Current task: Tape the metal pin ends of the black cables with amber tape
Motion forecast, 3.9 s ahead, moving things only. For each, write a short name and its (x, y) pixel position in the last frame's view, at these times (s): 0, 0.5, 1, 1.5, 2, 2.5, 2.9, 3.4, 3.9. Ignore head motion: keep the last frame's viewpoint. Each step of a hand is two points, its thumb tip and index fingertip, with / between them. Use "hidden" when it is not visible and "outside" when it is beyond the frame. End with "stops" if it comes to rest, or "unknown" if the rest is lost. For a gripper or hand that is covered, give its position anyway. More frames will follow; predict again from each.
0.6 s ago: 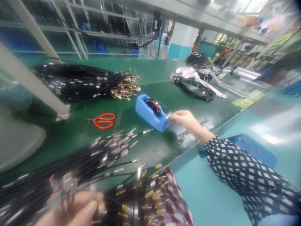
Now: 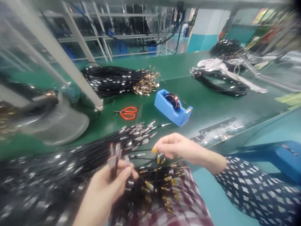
bunch of black cables with metal ends: (114, 168) (120, 166) (113, 165) (114, 163) (121, 167) (121, 167) (114, 166) (110, 170) (110, 168)
piece of amber tape: (154, 151) (136, 161) (134, 155) (131, 159) (128, 166) (127, 168) (126, 166) (122, 166) (123, 165)
left hand: (133, 164)/(132, 169) (134, 166)/(133, 164) (129, 163)/(127, 169) (130, 163)/(128, 157) (135, 169)/(129, 156) (135, 170)/(130, 157) (128, 162)/(131, 160) (126, 166)/(123, 170) (126, 166)/(124, 170)
right hand: (157, 148)/(154, 155) (139, 157)/(137, 170) (138, 148)/(133, 154) (133, 159)/(134, 163) (126, 167)/(133, 170) (126, 165)/(132, 170) (124, 165)/(135, 173) (125, 157)/(124, 163) (124, 161)/(129, 166)

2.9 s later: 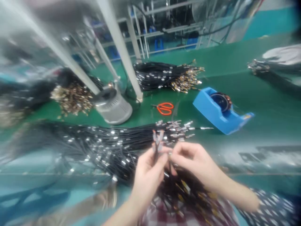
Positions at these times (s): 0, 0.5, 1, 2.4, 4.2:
left hand: (171, 152)/(171, 151) (169, 155)/(164, 157) (168, 155)/(164, 157) (166, 157)/(168, 159) unknown
right hand: (168, 153)/(176, 164) (169, 146)/(165, 151) (168, 150)/(170, 155) (169, 137)/(171, 152) (87, 113)/(85, 119)

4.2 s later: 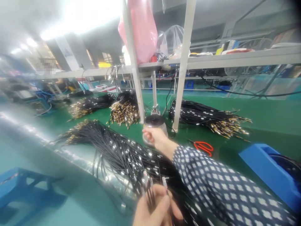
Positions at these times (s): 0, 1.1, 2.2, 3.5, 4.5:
bunch of black cables with metal ends: hidden (196, 195) (200, 203) (202, 204) (227, 211)
piece of amber tape: hidden (225, 206) (222, 201) (221, 201) (230, 184)
right hand: (145, 130)/(142, 134) (219, 181)/(222, 219) (223, 202)/(227, 210) (223, 201)/(227, 209) (232, 185)/(233, 188)

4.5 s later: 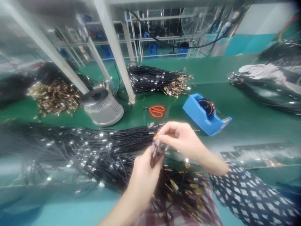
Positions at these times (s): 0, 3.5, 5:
bunch of black cables with metal ends: (155, 157) (147, 151) (146, 148)
piece of amber tape: hidden (166, 142) (160, 144)
left hand: (163, 155)/(164, 157) (160, 153)/(156, 151) (159, 147)/(158, 146)
right hand: (155, 138)/(159, 138) (165, 143)/(168, 147) (159, 146)/(163, 151)

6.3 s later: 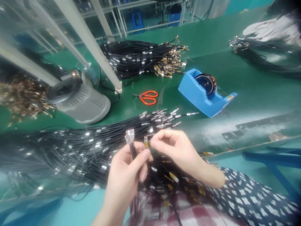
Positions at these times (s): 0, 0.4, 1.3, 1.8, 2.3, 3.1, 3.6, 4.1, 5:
bunch of black cables with metal ends: (133, 149) (133, 149) (127, 153) (134, 154) (125, 155) hidden hidden (85, 188) (125, 157)
piece of amber tape: (147, 145) (145, 145) (139, 148) hidden hidden hidden hidden hidden hidden
piece of amber tape: hidden hidden hidden hidden hidden hidden hidden (94, 145) (147, 156)
left hand: (150, 148)/(145, 151) (148, 146)/(149, 150) (143, 149)/(146, 160) (147, 154)/(147, 153) (139, 151)/(143, 148) unknown
right hand: (149, 143)/(153, 147) (145, 142)/(150, 148) (143, 139)/(142, 143) (152, 130)/(151, 136) (133, 141)/(143, 142) (68, 123)/(69, 127) (24, 107)/(32, 110) (71, 125)/(104, 165) (123, 137)/(154, 176)

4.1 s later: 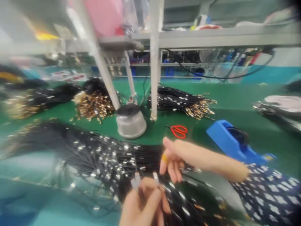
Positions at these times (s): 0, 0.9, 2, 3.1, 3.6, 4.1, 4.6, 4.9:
bunch of black cables with metal ends: (141, 195) (172, 179) (185, 180) (179, 181) (170, 178) (174, 179) (180, 187) (174, 188)
piece of amber tape: (164, 158) (203, 184) (195, 157) (198, 161) (211, 154) (211, 154) (202, 158) (199, 176)
single black cable with metal end: hidden hidden hidden hidden (208, 163) (207, 170) (201, 185) (188, 176)
left hand: (166, 186)/(166, 191) (191, 182)/(185, 188) (196, 181)/(193, 186) (198, 186)/(191, 185) (177, 173)/(180, 198) (196, 181)/(188, 179) (200, 188)/(197, 188) (192, 183)/(184, 170)
right hand: (159, 139)/(162, 178) (187, 159)/(206, 210) (195, 164)/(196, 160) (199, 170)/(197, 162) (214, 164)/(211, 156) (213, 169)/(209, 158) (207, 176)/(201, 161) (201, 178)/(200, 180)

